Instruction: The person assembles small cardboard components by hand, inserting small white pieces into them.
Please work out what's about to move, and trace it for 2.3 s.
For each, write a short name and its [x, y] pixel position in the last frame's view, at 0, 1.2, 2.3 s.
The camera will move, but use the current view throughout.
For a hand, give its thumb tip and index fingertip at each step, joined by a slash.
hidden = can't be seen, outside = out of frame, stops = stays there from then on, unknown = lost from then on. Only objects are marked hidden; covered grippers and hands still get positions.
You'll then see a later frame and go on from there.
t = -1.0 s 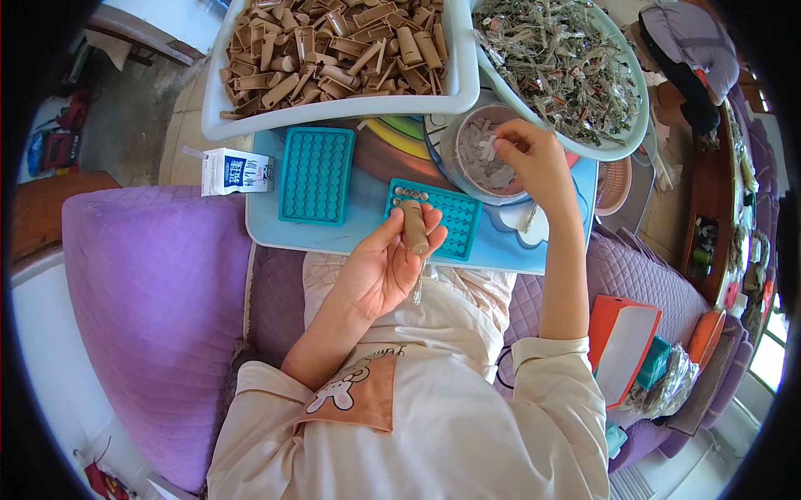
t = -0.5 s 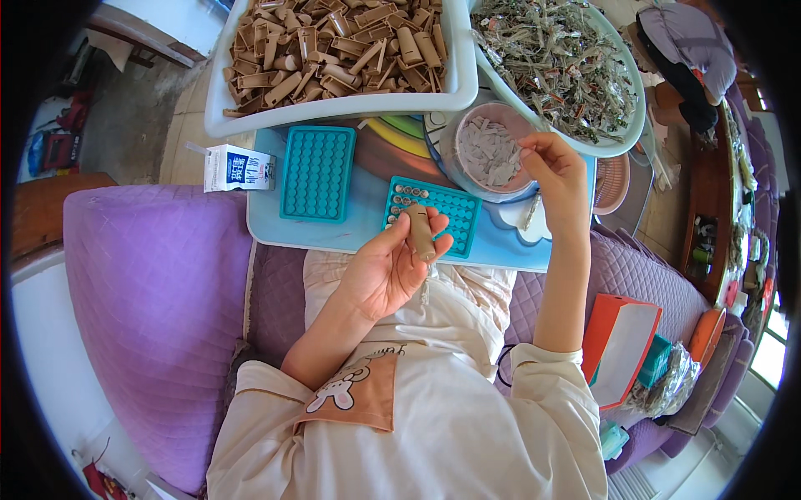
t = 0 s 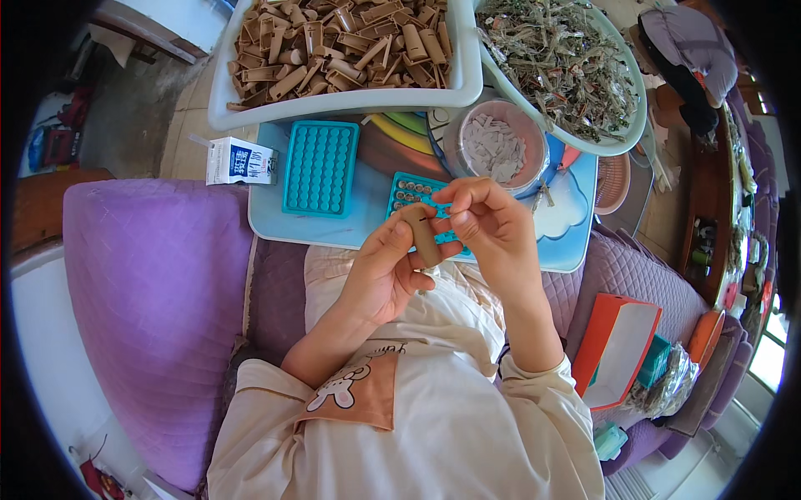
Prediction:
brown cylindrical component: [423, 237] [427, 245] [429, 253]
left hand: [396, 218]/[432, 207] [409, 228]/[432, 211] [422, 236]/[435, 221]
right hand: [451, 212]/[452, 207] [435, 223]/[435, 223] [440, 232]/[439, 233]

